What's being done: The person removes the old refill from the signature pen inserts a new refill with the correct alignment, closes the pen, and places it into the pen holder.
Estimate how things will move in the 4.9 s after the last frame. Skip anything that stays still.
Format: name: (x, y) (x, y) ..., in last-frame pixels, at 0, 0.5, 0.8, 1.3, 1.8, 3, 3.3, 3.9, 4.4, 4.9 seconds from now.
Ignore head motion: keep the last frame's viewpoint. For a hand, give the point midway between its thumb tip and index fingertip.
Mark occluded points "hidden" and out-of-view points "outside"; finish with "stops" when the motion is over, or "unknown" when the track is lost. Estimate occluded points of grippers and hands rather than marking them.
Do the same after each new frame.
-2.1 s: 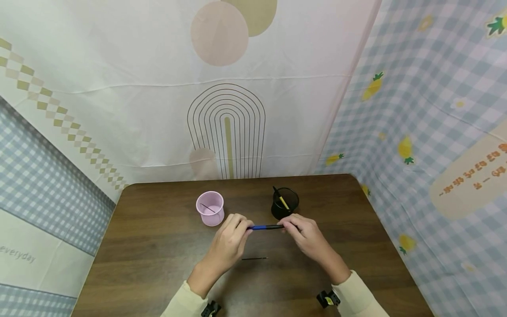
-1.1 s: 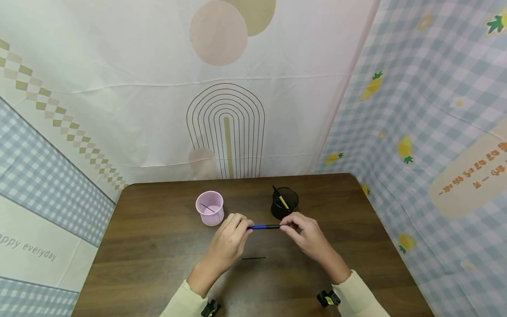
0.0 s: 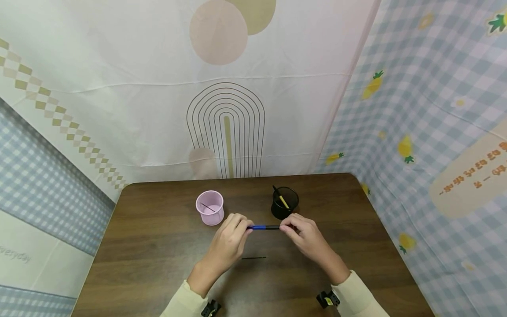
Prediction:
blue and black pen: (265, 227) (265, 227) (266, 228) (266, 227) (265, 228) (268, 224) (272, 219) (298, 191) (297, 191) (293, 196)
left hand: (254, 227) (255, 227) (256, 228) (255, 228) (255, 228) (260, 226) (262, 225) (241, 224) (234, 230) (223, 234)
right hand: (282, 229) (280, 228) (280, 230) (278, 227) (278, 229) (279, 221) (283, 215) (307, 188) (304, 186) (298, 190)

